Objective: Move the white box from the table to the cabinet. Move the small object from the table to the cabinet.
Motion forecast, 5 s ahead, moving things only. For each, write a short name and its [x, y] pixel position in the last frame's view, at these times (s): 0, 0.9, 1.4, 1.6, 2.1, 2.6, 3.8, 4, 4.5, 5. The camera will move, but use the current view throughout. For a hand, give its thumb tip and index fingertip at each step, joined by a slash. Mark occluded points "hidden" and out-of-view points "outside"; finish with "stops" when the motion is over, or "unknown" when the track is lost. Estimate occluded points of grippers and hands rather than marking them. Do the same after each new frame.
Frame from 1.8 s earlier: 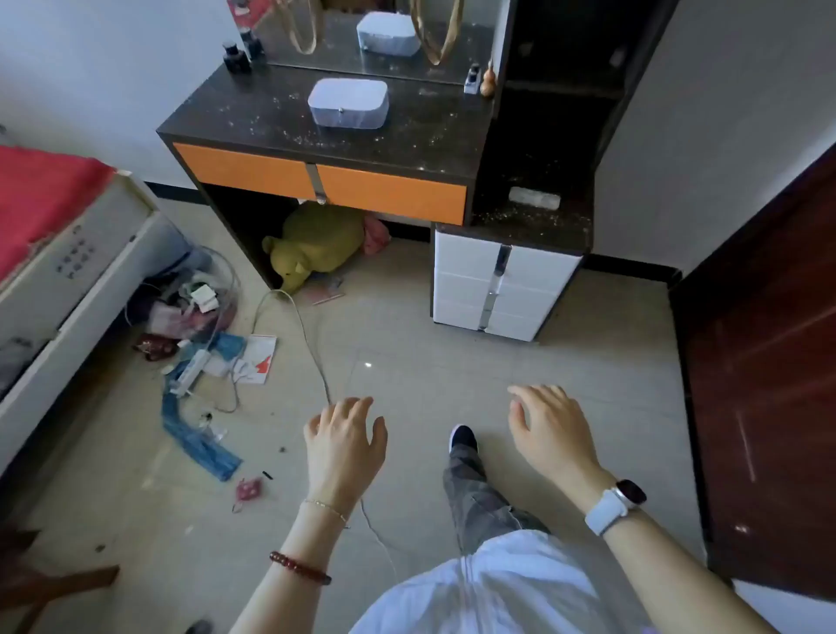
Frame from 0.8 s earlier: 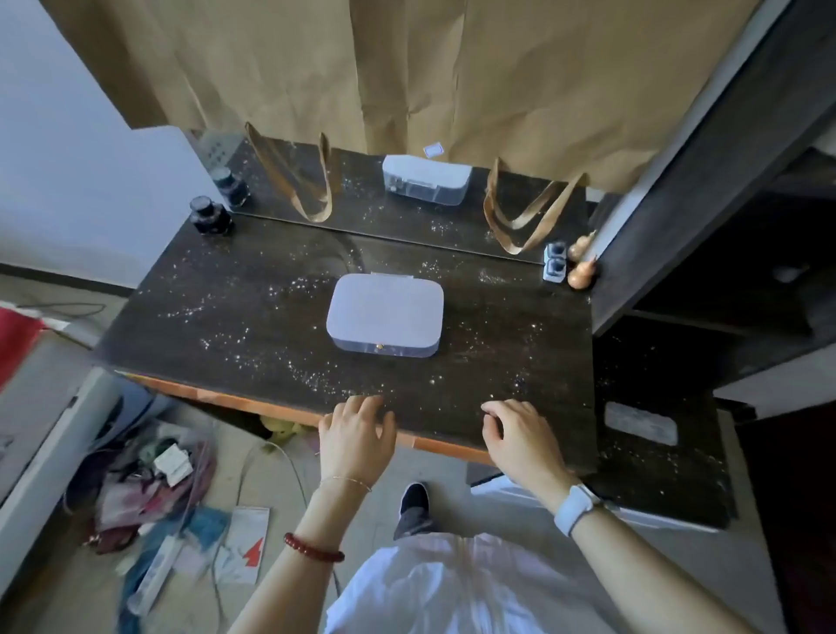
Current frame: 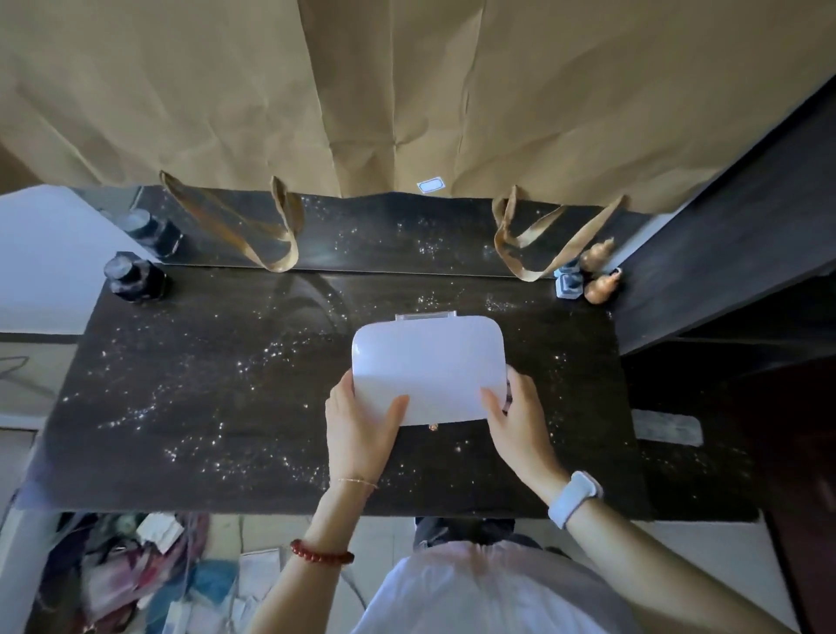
white lidded box: [428, 370] [834, 370] [830, 294] [828, 286] [824, 293] stops
flat clear plastic case: [667, 427] [667, 427] [667, 427] [667, 427] [667, 427] [656, 424] outside stops
small orange gourd: [602, 288] [602, 288] [602, 288] [602, 288] [602, 288] [602, 288] [602, 288] [602, 288] [621, 322] [645, 365]
left hand: [402, 396]/[363, 371] [753, 387]/[717, 337] [783, 327]/[741, 284] [783, 317]/[744, 277] [672, 431]/[646, 399] [634, 441]/[612, 406] [650, 454]/[619, 421] [636, 423]/[611, 403] [536, 342]/[523, 327] [574, 300]/[577, 271]
right hand: [482, 386]/[493, 360] outside [831, 337]/outside [812, 339]/outside [740, 438]/[731, 410] [675, 434]/[666, 400] outside/[831, 307] [709, 370]/[690, 357] [593, 301]/[585, 294] [635, 375]/[656, 339]

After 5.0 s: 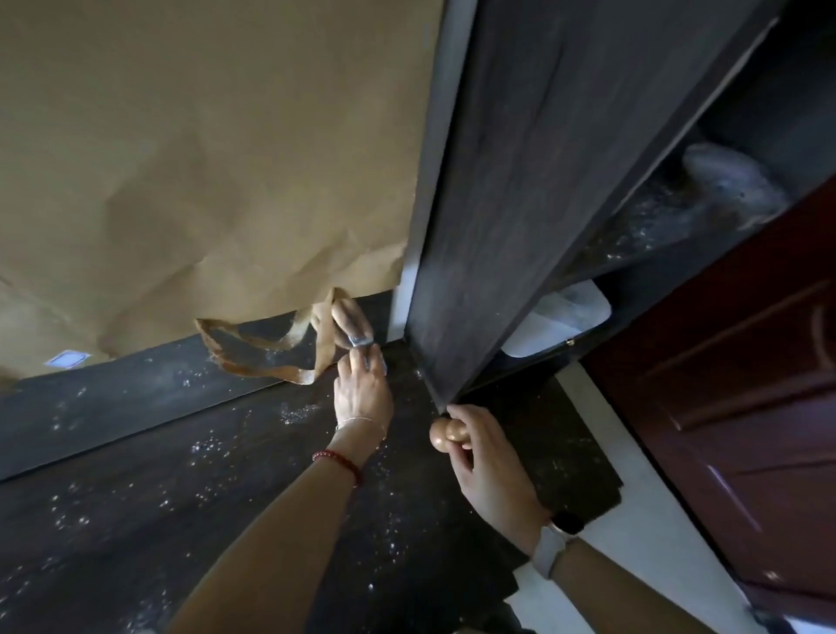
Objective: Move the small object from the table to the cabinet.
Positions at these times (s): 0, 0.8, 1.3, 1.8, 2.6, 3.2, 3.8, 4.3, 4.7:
small orange gourd: [448, 433] [611, 330] [582, 291] stops
small clear bottle with black cap: [364, 350] [565, 376] [535, 314] [547, 314] stops
dark ink bottle: hidden hidden hidden hidden outside outside outside [500, 491] [611, 376]
left hand: [374, 377]/[368, 343] [571, 384]/[565, 351] [545, 322]/[529, 287] [564, 384]/[527, 347] outside outside outside [411, 494]/[383, 450] [486, 356]/[444, 315]
right hand: [444, 447]/[445, 406] [603, 337]/[612, 302] [577, 292]/[574, 256] [617, 328]/[630, 286] outside outside outside [484, 508]/[487, 448] [580, 392]/[596, 339]

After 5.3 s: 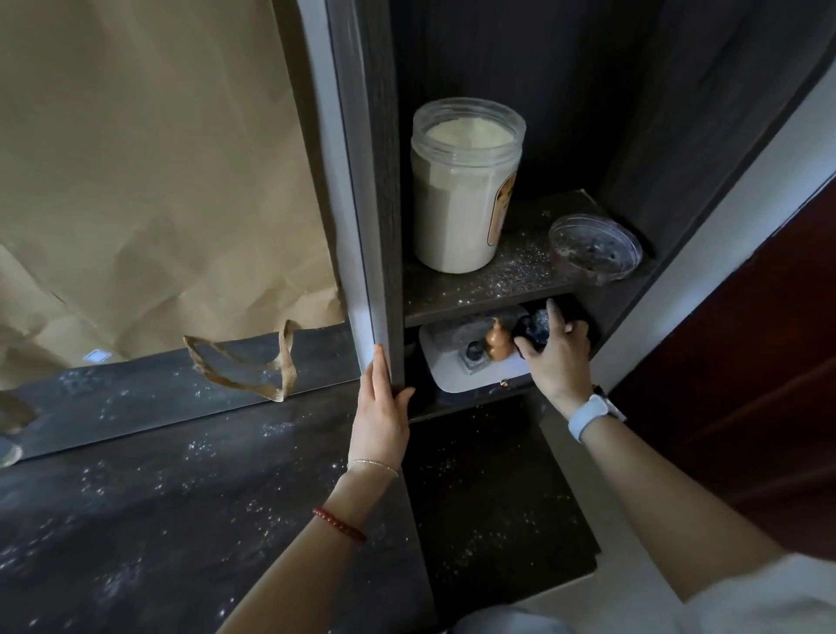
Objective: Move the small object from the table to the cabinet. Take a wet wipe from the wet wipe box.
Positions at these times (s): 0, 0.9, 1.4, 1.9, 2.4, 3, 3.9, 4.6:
left hand: [406, 388]/[376, 346] [548, 593]/[544, 541] outside outside unknown
right hand: [518, 337]/[551, 300] outside/[649, 617] outside outside unknown

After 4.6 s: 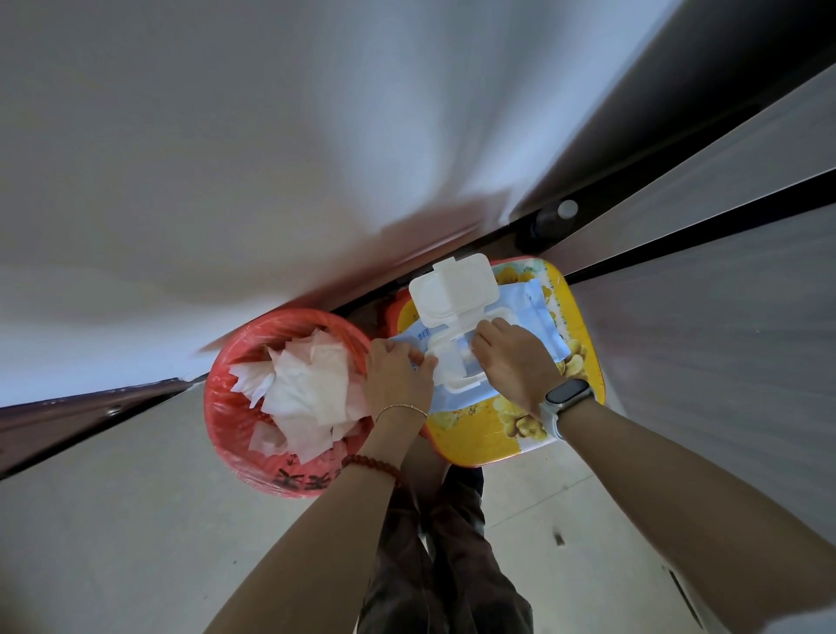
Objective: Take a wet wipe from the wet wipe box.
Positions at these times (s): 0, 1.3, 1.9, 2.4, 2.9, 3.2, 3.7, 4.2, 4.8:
right hand: [509, 358]/[493, 357] [490, 349]/[476, 345] [480, 354]/[478, 347] [502, 374]/[483, 359] [485, 343]/[482, 343] [475, 356]/[484, 354] [494, 349]/[483, 349] [499, 365]/[485, 357] [500, 355]/[494, 366]

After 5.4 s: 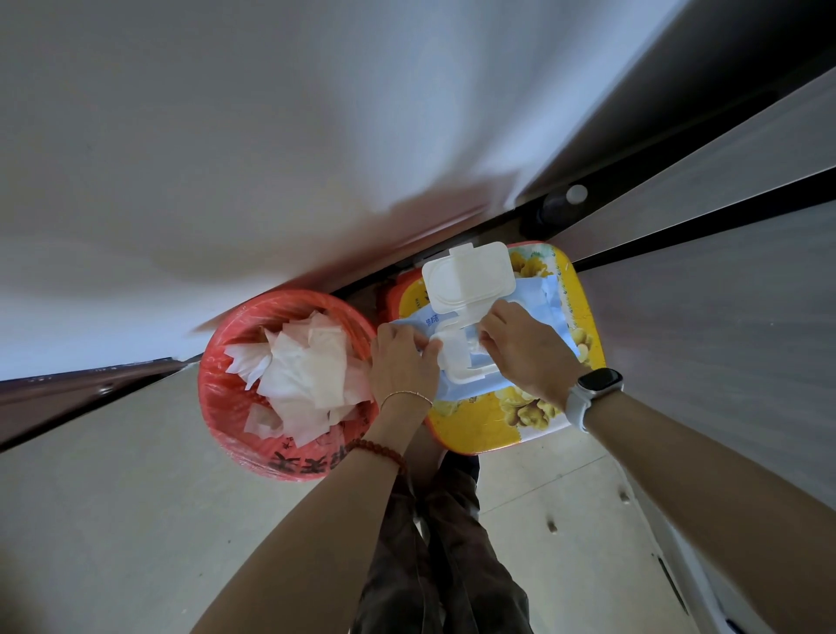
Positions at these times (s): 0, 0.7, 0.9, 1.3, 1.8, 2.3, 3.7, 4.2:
white wet wipe: hidden hidden [488, 339] [486, 342] [516, 342] [522, 345] [508, 355] [514, 359]
left hand: [434, 336]/[424, 341] [433, 334]/[423, 341] [433, 336]/[425, 341] [436, 341]/[425, 347] [442, 336]/[436, 346] [464, 354]/[482, 330] [483, 361]/[487, 365] [480, 384]/[486, 357]
right hand: [489, 340]/[490, 340] [488, 334]/[491, 345] [517, 327]/[518, 331] [479, 324]/[488, 328] [530, 328]/[537, 338] [508, 345]/[529, 330] [515, 367]/[519, 366] [540, 354]/[533, 365]

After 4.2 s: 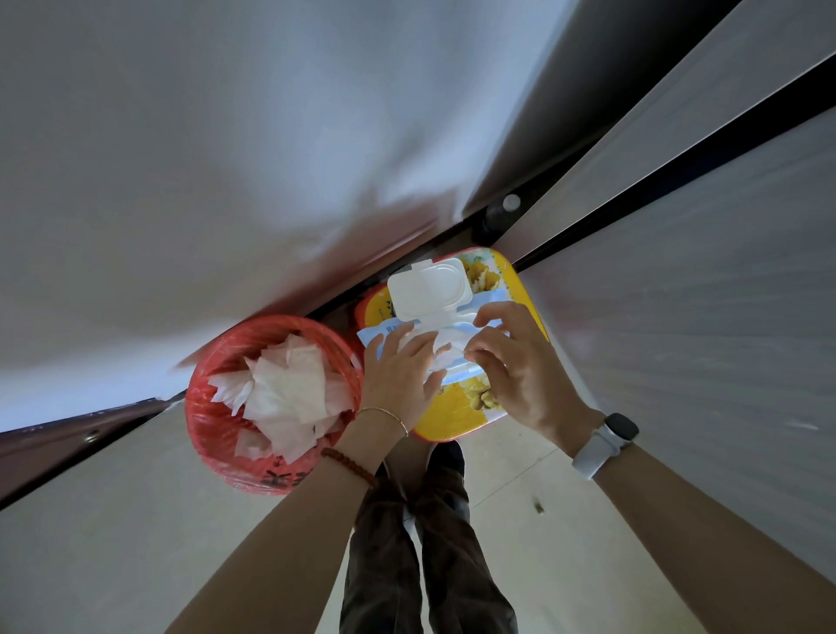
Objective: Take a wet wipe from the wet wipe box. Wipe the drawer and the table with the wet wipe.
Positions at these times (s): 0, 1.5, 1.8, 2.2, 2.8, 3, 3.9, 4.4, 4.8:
white wet wipe: [456, 342] hidden hidden hidden hidden hidden hidden outside outside

